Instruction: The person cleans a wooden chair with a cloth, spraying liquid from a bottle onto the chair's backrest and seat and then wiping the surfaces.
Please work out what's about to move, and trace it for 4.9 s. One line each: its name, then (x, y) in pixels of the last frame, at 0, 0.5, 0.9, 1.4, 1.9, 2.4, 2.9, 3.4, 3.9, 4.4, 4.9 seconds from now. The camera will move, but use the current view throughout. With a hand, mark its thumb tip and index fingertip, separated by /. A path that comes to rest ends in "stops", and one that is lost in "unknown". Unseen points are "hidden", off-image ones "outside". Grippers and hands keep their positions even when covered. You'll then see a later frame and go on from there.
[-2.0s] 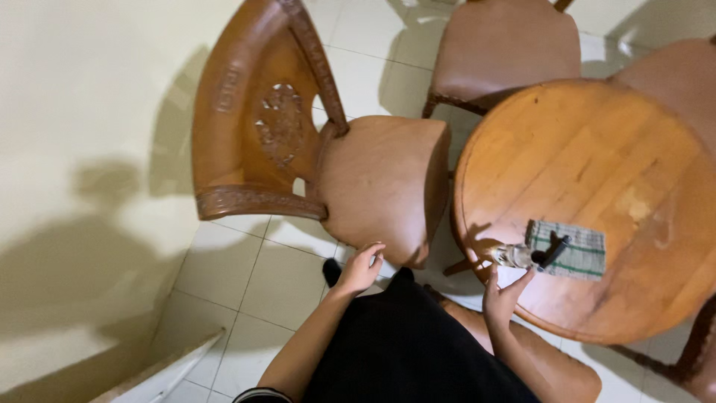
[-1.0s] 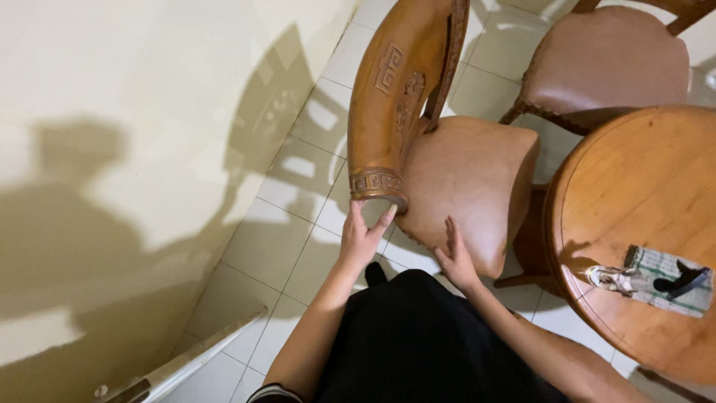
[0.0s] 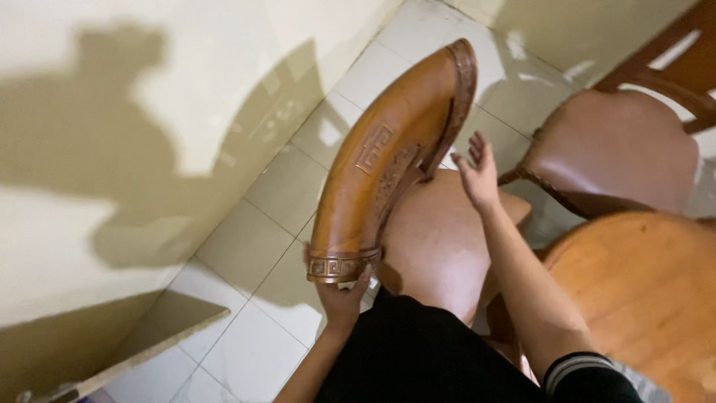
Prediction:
carved wooden chair with brown leather seat: (401, 190) (392, 194) (376, 196) (336, 179) (257, 159) (219, 115) (215, 88) (216, 81) (219, 79) (245, 61) (334, 102)
left hand: (368, 272)/(313, 246) (363, 270)/(298, 264) (346, 263)/(300, 263) (311, 256)/(276, 255) (246, 238)/(207, 237) (197, 182)/(161, 177) (166, 132)/(133, 128) (161, 124)/(114, 129) (163, 116)/(143, 126) (211, 115)/(188, 84) (299, 123)/(284, 88)
right hand: (455, 155)/(478, 134) (454, 84)/(456, 77) (442, 80)/(446, 70) (399, 65)/(403, 55) (320, 40)/(328, 35) outside outside outside outside (348, 147)/(363, 137) (408, 226)/(427, 227)

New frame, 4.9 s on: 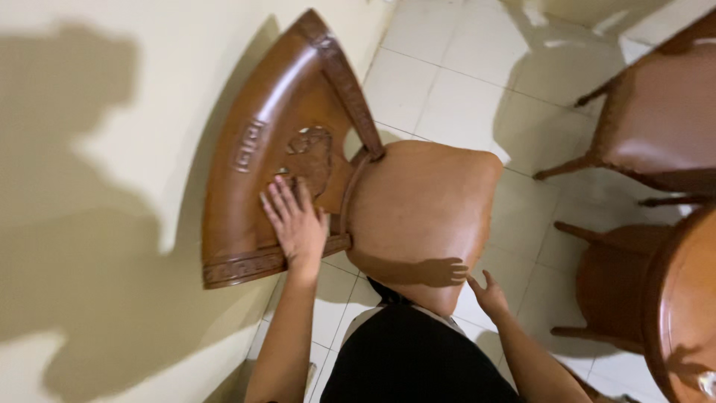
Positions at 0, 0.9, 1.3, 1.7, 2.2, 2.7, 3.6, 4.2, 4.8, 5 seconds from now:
carved wooden chair with brown leather seat: (352, 190) (377, 195) (378, 196) (372, 199) (376, 200) (371, 201) (379, 197) (373, 201) stops
left hand: (320, 209)/(295, 180) (356, 208)/(338, 180) (353, 211)/(335, 186) (421, 265)/(403, 238) (424, 276)/(405, 238) (424, 277)/(404, 239) (426, 277)/(408, 236) (446, 291)/(429, 250) (474, 304)/(471, 279) (482, 322)/(481, 293)
right hand: (464, 273)/(484, 265) (480, 266)/(480, 273) (489, 275)/(473, 277) (486, 275)/(469, 277) (488, 281)/(471, 279) (487, 286)/(472, 290) (495, 291)/(480, 292) (494, 304)/(499, 304) (544, 365)/(574, 355) (551, 387)/(583, 383)

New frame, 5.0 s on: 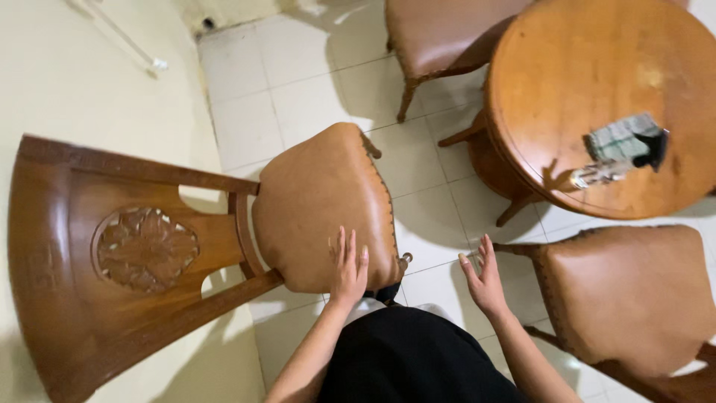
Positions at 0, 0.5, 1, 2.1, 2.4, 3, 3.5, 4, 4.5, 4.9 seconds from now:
grey-green checked cloth: (621, 138) (621, 138) (621, 138) (621, 138) (621, 138) (621, 138) (628, 111) (630, 161) (568, 194) (553, 198)
left hand: (366, 254)/(352, 232) (384, 270)/(376, 242) (467, 277)/(462, 248) (573, 229)/(564, 212) (610, 171)/(604, 149) (662, 134)/(660, 99) (663, 121)/(652, 103) (613, 155)/(595, 141) (612, 192)/(597, 143) (592, 184)/(576, 186)
right hand: (462, 260)/(487, 236) (475, 300)/(505, 283) (553, 341)/(582, 337) (660, 266)/(684, 256) (683, 218)/(712, 211) (645, 153)/(657, 137) (627, 131)/(637, 112) (643, 171)/(644, 170) (615, 196)/(600, 194) (618, 181)/(605, 169)

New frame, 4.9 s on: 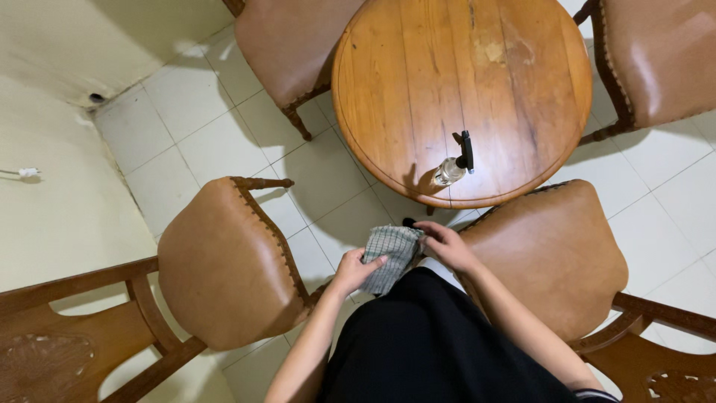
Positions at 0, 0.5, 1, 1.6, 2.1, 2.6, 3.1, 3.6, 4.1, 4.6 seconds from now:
grey-green checked cloth: (389, 255) (391, 227) (408, 223) (379, 246) (334, 320) outside outside (206, 401) (159, 387) (126, 385)
clear spray bottle with black trigger: (452, 168) (452, 168) (460, 175) (428, 186) (358, 270) (302, 352) (257, 363) (220, 356) (203, 357) (151, 362)
left hand: (385, 259)/(382, 257) (394, 226)/(390, 207) (414, 228)/(412, 225) (380, 266)/(376, 265) (319, 360)/(309, 352) outside outside outside outside outside
right hand: (424, 239)/(415, 226) (440, 194)/(464, 160) (452, 172)/(480, 133) (410, 188)/(411, 175) (326, 303)/(309, 276) outside/(238, 396) outside outside/(129, 394) outside/(105, 390) outside/(35, 395)

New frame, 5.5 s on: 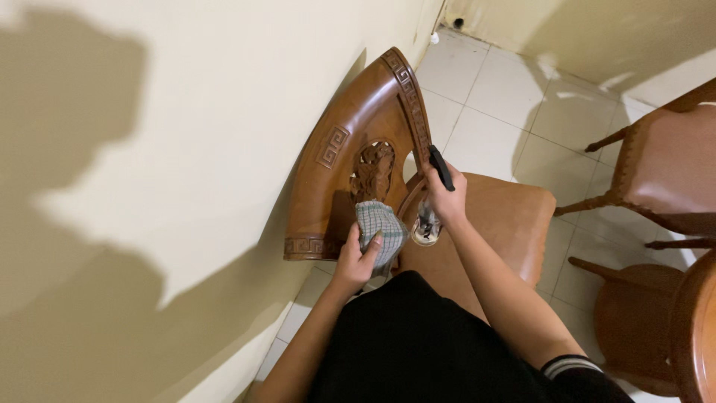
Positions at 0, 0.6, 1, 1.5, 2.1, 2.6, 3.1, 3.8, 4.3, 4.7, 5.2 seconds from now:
grey-green checked cloth: (381, 232) (376, 233) (374, 248) (374, 262) (378, 276) (392, 312) (381, 326) (381, 323) (396, 312) (398, 314) (408, 302)
clear spray bottle with black trigger: (430, 215) (416, 224) (410, 226) (408, 244) (417, 275) (423, 301) (422, 321) (450, 329) (460, 344) (474, 349) (465, 296)
left hand: (379, 237)/(368, 219) (374, 242)/(363, 224) (373, 254)/(366, 233) (371, 271)/(361, 247) (377, 285)/(362, 262) (393, 321)/(381, 297) (383, 334)/(365, 314) (381, 333)/(370, 311) (397, 320)/(383, 298) (399, 321)/(385, 298) (409, 312)/(396, 292)
right hand: (428, 165)/(424, 169) (402, 181)/(402, 183) (402, 182)/(402, 183) (398, 196)/(397, 193) (398, 242)/(396, 239) (392, 266)/(393, 259) (385, 292)/(391, 293) (424, 291)/(428, 287) (437, 306)/(437, 300) (449, 302)/(452, 298) (443, 256)/(445, 254)

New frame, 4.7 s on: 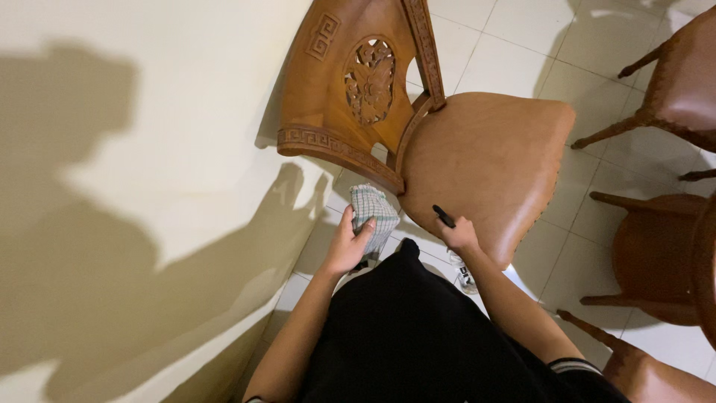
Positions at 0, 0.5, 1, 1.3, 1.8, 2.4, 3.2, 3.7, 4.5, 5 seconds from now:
grey-green checked cloth: (374, 216) (383, 202) (376, 175) (377, 147) (389, 133) (399, 136) (416, 116) (419, 122) (401, 141) (408, 149)
clear spray bottle with black trigger: (462, 265) (447, 203) (429, 171) (428, 138) (434, 129) (455, 141) (475, 132) (474, 164) (452, 207) (453, 217)
left hand: (373, 220)/(362, 202) (382, 210)/(372, 194) (377, 180)/(371, 164) (377, 155)/(365, 137) (388, 138)/(384, 119) (400, 140)/(392, 127) (415, 120)/(406, 108) (419, 127)/(410, 117) (402, 145)/(387, 135) (410, 157)/(398, 145)
right hand: (438, 220)/(443, 218) (425, 161)/(429, 162) (410, 126)/(411, 134) (413, 86)/(415, 91) (423, 74)/(426, 81) (442, 92)/(446, 98) (459, 82)/(466, 98) (462, 112)/(468, 127) (428, 172)/(431, 170) (429, 187)/(429, 184)

